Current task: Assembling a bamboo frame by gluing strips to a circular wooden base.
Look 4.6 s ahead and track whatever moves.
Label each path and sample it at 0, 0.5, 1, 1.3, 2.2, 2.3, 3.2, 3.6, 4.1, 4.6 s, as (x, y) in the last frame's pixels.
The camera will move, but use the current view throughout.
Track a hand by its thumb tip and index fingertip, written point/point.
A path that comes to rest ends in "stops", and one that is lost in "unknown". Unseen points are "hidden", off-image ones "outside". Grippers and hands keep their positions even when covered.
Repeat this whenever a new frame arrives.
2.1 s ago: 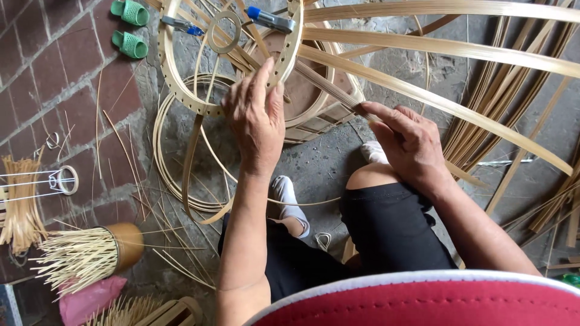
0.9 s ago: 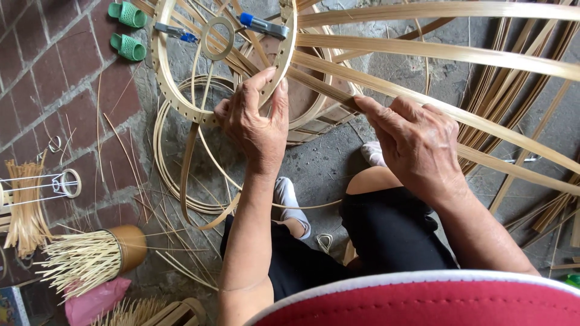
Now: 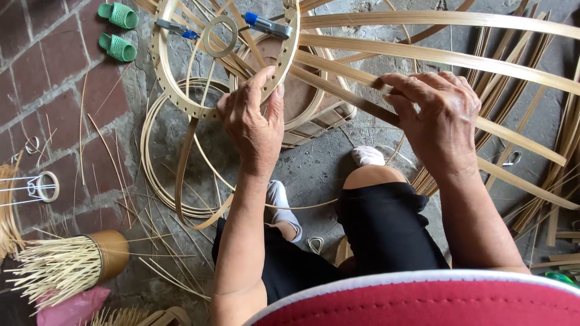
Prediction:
round wooden ring frame with clamps and bamboo ribs: (225, 41) (237, 35) (255, 40) (259, 32) outside outside (236, 19) (237, 22) (229, 31) (226, 33)
flat bamboo strip: (435, 140) (423, 131) (404, 111) (441, 85) (460, 77) (459, 80) (457, 79) (463, 84) (448, 80) (444, 78)
flat bamboo strip: hidden hidden (494, 169) (484, 169) (519, 144) (496, 131) (389, 136) (420, 122) (396, 112) (415, 125)
left hand: (279, 87)/(269, 70) (280, 102)/(257, 78) (279, 96)/(256, 90) (274, 105)/(256, 94) (279, 81)/(272, 65) (280, 81)/(270, 65) (319, 105)/(324, 102) (278, 83)/(264, 59) (271, 84)/(260, 59) (269, 84)/(260, 61)
right hand: (386, 94)/(387, 85) (409, 153)/(416, 142) (440, 181)/(444, 175) (466, 188)/(479, 185) (487, 191)/(483, 190) (484, 189)/(474, 187) (416, 155)/(414, 134) (384, 108)/(379, 88) (369, 111)/(368, 92) (366, 110)/(363, 90)

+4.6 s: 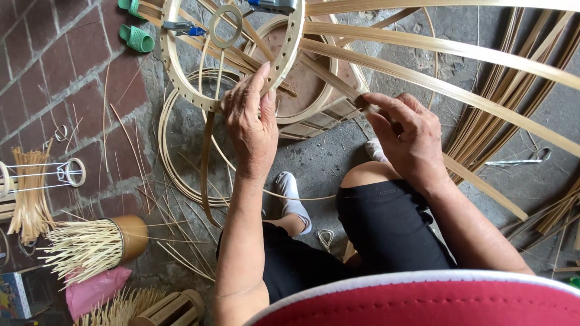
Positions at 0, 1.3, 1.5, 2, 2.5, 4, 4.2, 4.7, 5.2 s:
round wooden ring frame with clamps and bamboo ribs: (233, 38) (234, 37) (236, 41) (256, 14) (263, 27) (262, 16) (264, 15) (265, 20) (250, 33)
flat bamboo strip: (449, 89) (438, 89) (444, 90) (493, 102) (500, 91) (497, 54) (498, 62) (516, 69) (478, 62)
flat bamboo strip: (412, 136) (431, 125) (442, 132) (502, 145) (513, 139) (497, 100) (502, 97) (554, 117) (492, 108)
flat bamboo strip: hidden hidden hidden hidden hidden (521, 147) (536, 161) (478, 177) (424, 143)
left hand: (273, 89)/(265, 66) (272, 90)/(266, 68) (274, 93)/(266, 69) (272, 104)/(262, 81) (284, 103)/(272, 84) (273, 101)/(266, 79) (274, 102)/(268, 78) (293, 93)/(292, 58) (298, 87)/(291, 62)
right hand: (367, 117)/(365, 97) (362, 102)/(359, 88) (362, 107)/(367, 83) (445, 198)/(445, 185) (446, 206)/(462, 211) (484, 196)/(477, 187) (495, 210)/(479, 187) (410, 154)/(415, 131) (369, 115)/(361, 92)

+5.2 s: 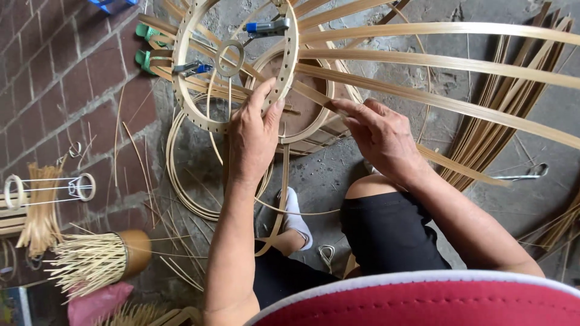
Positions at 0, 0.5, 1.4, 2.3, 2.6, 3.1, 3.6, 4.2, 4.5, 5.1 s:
flat bamboo strip: (444, 63) (436, 67) (428, 60) (421, 62) (413, 63) (402, 65) (404, 66) (405, 61) stops
flat bamboo strip: (444, 102) (434, 105) (426, 100) (420, 100) (413, 101) (404, 100) stops
flat bamboo strip: (399, 140) (390, 134) (417, 147) (391, 132) (333, 119) (295, 106) (289, 108) (377, 128) (403, 130) (388, 129)
left hand: (281, 100)/(273, 79) (279, 103)/(272, 84) (266, 109)/(288, 84) (277, 105)/(263, 78) (277, 104)/(240, 55) (282, 110)/(244, 53) (276, 105)/(237, 52) (276, 105)/(239, 50) (274, 108)/(242, 56) (277, 107)/(243, 56)
right hand: (347, 120)/(337, 100) (339, 116)/(331, 97) (344, 119)/(337, 95) (344, 123)/(344, 96) (317, 126)/(312, 104) (290, 113)/(281, 91) (292, 118)/(282, 93) (321, 115)/(318, 92) (324, 111)/(317, 91) (319, 113)/(313, 91)

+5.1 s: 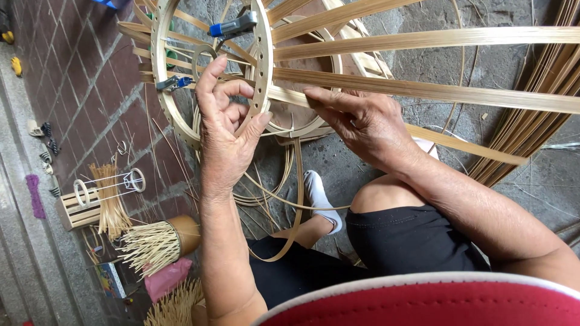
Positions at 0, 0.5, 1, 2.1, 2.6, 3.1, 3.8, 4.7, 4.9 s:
round wooden ring frame with clamps and bamboo ribs: (211, 65) (211, 68) (208, 69) (204, 80) (203, 83) (201, 84) (219, 69) (236, 64) (238, 69)
flat bamboo strip: (430, 38) (426, 41) (419, 40) (419, 52) (410, 54) (411, 55) (476, 54) (388, 10) (407, 6)
flat bamboo strip: (430, 91) (426, 93) (420, 85) (421, 81) (413, 83) (415, 84) (476, 84) (466, 65) (464, 75)
flat bamboo strip: (403, 129) (396, 129) (423, 131) (418, 138) (413, 138) (413, 139) (469, 156) hidden hidden
left hand: (271, 114)/(221, 66) (270, 116)/(223, 68) (268, 115)/(222, 71) (262, 118)/(243, 90) (261, 110)/(247, 98) (260, 109)/(246, 102) (265, 122)/(241, 97) (272, 109)/(255, 99) (272, 111)/(265, 106)
right hand: (317, 116)/(308, 91) (318, 115)/(308, 90) (323, 114)/(304, 91) (313, 117)/(292, 98) (309, 118)/(293, 98) (309, 119)/(290, 100) (461, 201)/(456, 188) (483, 173)/(492, 180) (497, 175)/(509, 178)

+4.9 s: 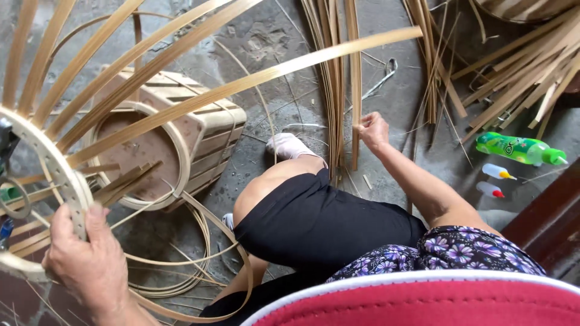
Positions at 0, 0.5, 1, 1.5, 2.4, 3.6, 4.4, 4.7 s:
round wooden ring frame with clamps and bamboo ribs: (23, 195) (25, 178) (7, 201) (27, 190) (53, 181) (17, 183) (3, 207) (9, 211)
flat bamboo strip: (159, 62) (158, 65) (169, 48) (163, 72) (161, 65) (123, 93) (86, 122) (113, 108)
flat bamboo strip: (245, 83) (242, 75) (222, 88) (210, 99) (254, 74) (242, 75) (230, 78) (224, 90)
flat bamboo strip: (354, 77) (367, 70) (367, 41) (358, 66) (353, 81) (317, 81) (289, 85) (250, 126)
pale flat bamboo strip: hidden hidden hidden hidden hidden (336, 79) (323, 89) (321, 98)
left hand: (97, 206)/(88, 206) (100, 198)/(80, 195) (99, 196)/(91, 199) (116, 188)/(115, 186) (116, 189)/(105, 193) (101, 201)/(86, 197) (97, 201)/(80, 199) (100, 207)/(71, 198)
right hand: (355, 125)/(364, 122) (371, 114)/(376, 104) (387, 103)/(389, 101) (377, 127)/(371, 116) (348, 119)/(347, 111) (294, 143)/(290, 136) (255, 138)/(246, 127) (235, 140)/(233, 136)

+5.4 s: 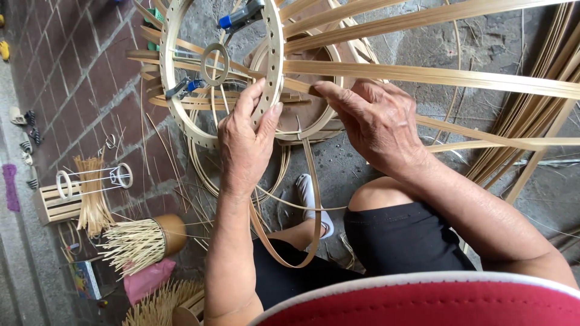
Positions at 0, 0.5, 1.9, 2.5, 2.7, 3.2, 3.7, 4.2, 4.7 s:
round wooden ring frame with clamps and bamboo ribs: (222, 65) (224, 63) (221, 66) (233, 58) (238, 57) (227, 59) (218, 34) (208, 27) (276, 40)
flat bamboo strip: (417, 18) (420, 20) (435, 23) (419, 32) (430, 34) (414, 26) outside outside (435, 19)
flat bamboo strip: (430, 76) (435, 78) (450, 82) (477, 92) (479, 93) (484, 89) (395, 57) (379, 59) (519, 82)
flat bamboo strip: (417, 120) (417, 112) (447, 125) (475, 132) (471, 129) (511, 161) outside hidden hidden
pale flat bamboo strip: (489, 143) (489, 143) (489, 143) (489, 143) (489, 143) (489, 143) (489, 143) (489, 143) (488, 162)
left hand: (277, 105)/(263, 81) (280, 104)/(266, 80) (278, 94)/(267, 90) (285, 98)/(273, 93) (289, 99)/(276, 94) (279, 101)/(265, 92) (230, 67)/(226, 57) (215, 56)/(220, 50) (311, 83)/(298, 71)
right hand: (331, 101)/(320, 81) (327, 97)/(311, 79) (398, 176)/(395, 163) (444, 125)/(420, 123) (448, 123)/(428, 123) (456, 147)/(433, 141) outside (512, 190)/(518, 173) (457, 164)/(449, 148)

